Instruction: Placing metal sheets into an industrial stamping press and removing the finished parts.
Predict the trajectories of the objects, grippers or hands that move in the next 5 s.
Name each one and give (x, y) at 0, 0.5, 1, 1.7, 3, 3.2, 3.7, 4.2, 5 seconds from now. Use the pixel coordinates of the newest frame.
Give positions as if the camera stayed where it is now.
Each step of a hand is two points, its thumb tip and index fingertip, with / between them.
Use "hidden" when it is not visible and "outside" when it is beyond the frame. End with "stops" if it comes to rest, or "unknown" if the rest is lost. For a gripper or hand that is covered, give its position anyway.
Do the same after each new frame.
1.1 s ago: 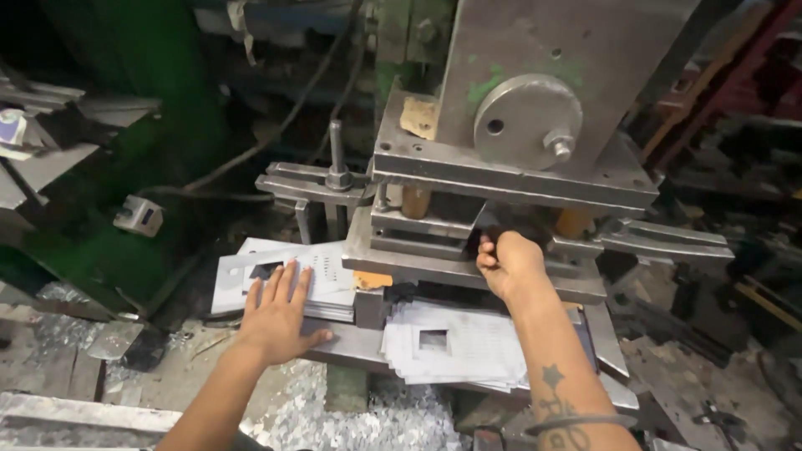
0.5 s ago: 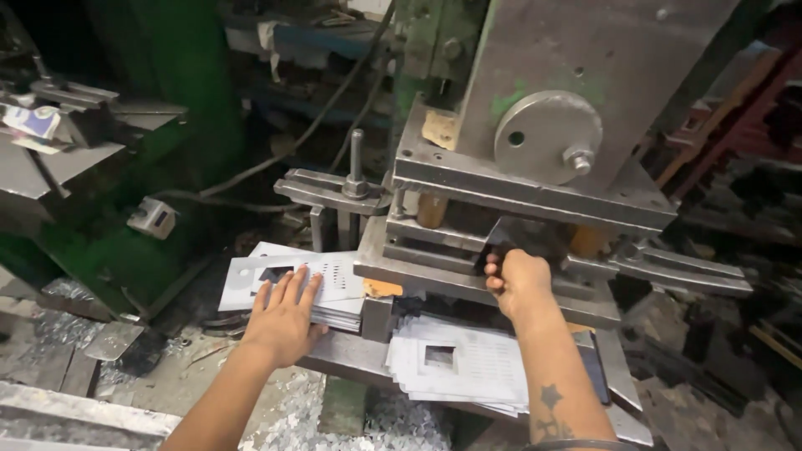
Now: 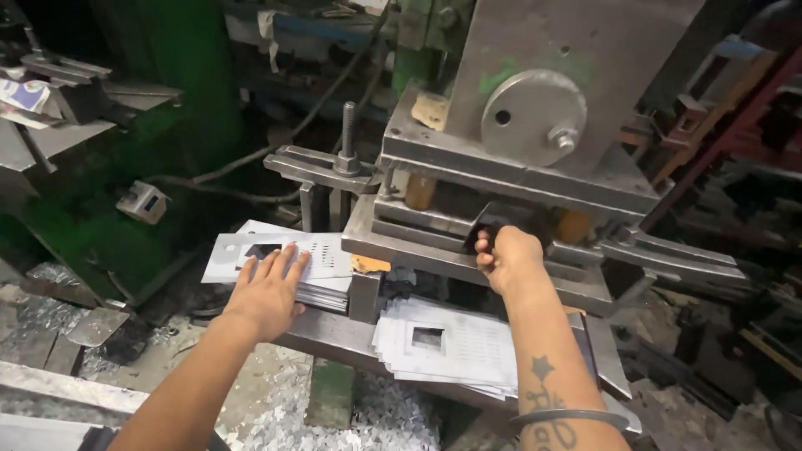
slotted metal sheet with square cutout: (504, 223) (500, 219) (457, 331) (449, 337) (449, 337) (449, 337) (449, 337) hidden hidden
slotted metal sheet with square cutout: (277, 259) (268, 270) (322, 265) (506, 239) (501, 215) (504, 218) (501, 219) (469, 326) (452, 334)
slotted metal sheet with square cutout: hidden (285, 247) (285, 247) (285, 247) (285, 247) (285, 247) (289, 249) (243, 298) (493, 239)
left hand: (301, 308)/(303, 253) (276, 293)/(286, 259) (284, 305)/(322, 262) (313, 330)/(295, 248) (312, 334)/(289, 252) (301, 333)/(290, 252) (263, 261)/(288, 248) (226, 357)/(237, 310) (314, 297)/(292, 239)
right hand: (497, 235)/(487, 229) (500, 229)/(493, 225) (463, 362)/(451, 373) (521, 245)/(507, 249) (488, 232)/(480, 228) (489, 231)/(480, 227) (496, 226)/(485, 220) (493, 365)/(481, 368) (523, 258)/(514, 252)

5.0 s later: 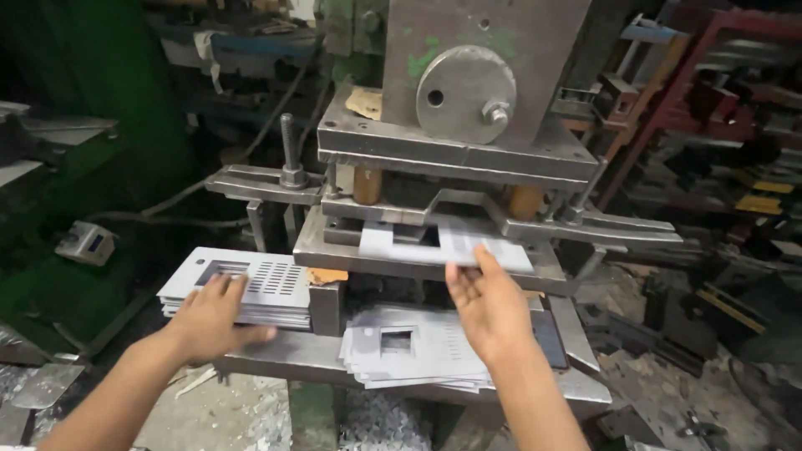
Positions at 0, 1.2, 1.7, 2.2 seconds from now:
slotted metal sheet with square cutout: (445, 247) (460, 220) (460, 224) (435, 257)
slotted metal sheet with square cutout: (238, 277) (238, 277) (243, 281) (195, 344)
left hand: (274, 330)/(247, 273) (270, 356)/(242, 279) (216, 307)/(241, 285) (200, 398)/(210, 354)
right hand: (479, 262)/(471, 257) (451, 239)/(442, 235) (453, 237)/(443, 233) (459, 281)/(449, 283)

